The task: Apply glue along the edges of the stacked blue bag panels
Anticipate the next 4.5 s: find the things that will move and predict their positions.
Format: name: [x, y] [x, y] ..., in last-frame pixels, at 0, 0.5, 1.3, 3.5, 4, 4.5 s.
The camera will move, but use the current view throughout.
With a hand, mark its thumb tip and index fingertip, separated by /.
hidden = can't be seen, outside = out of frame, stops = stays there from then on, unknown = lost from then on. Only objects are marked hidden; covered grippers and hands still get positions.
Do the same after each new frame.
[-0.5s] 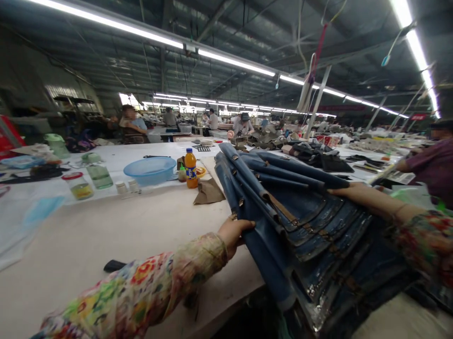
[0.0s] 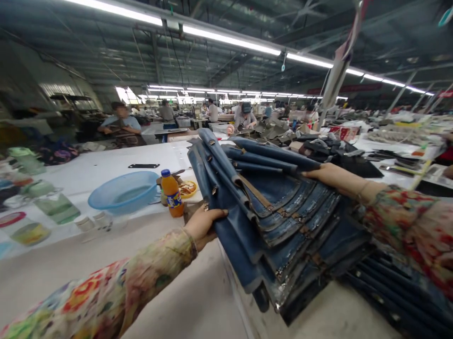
stack of blue bag panels: [276, 212] [228, 165] [225, 177] stops
left hand: [229, 214]/[227, 205] [217, 168]/[210, 162] outside unknown

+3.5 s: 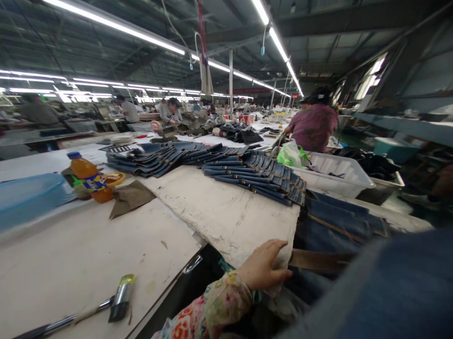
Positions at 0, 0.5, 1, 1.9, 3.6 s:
blue bag panel with tan stripe: hidden [349, 156] [233, 223] [236, 230] [272, 252]
blue bag panel with tan stripe: hidden hidden hidden [331, 246] [229, 230]
left hand: [291, 276]/[287, 242] [271, 242]/[268, 229] [197, 230]/[200, 225] [218, 255]/[217, 270] [207, 252]/[207, 254]

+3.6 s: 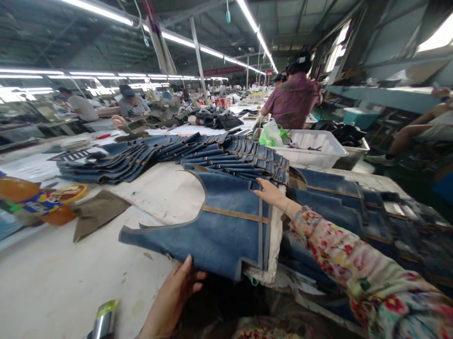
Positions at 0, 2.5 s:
blue bag panel with tan stripe: [219, 224] [255, 234]
left hand: [197, 256]/[198, 257] [143, 230]/[125, 223]
right hand: [257, 193]/[255, 182] [239, 177]/[240, 170]

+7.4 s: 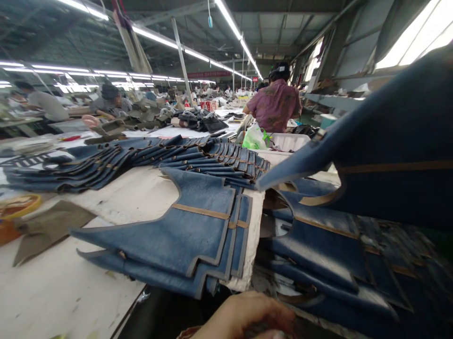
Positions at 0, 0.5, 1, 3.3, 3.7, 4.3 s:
blue bag panel with tan stripe: hidden hidden [169, 230] [162, 238] stops
blue bag panel with tan stripe: hidden hidden hidden hidden [158, 201] [173, 209]

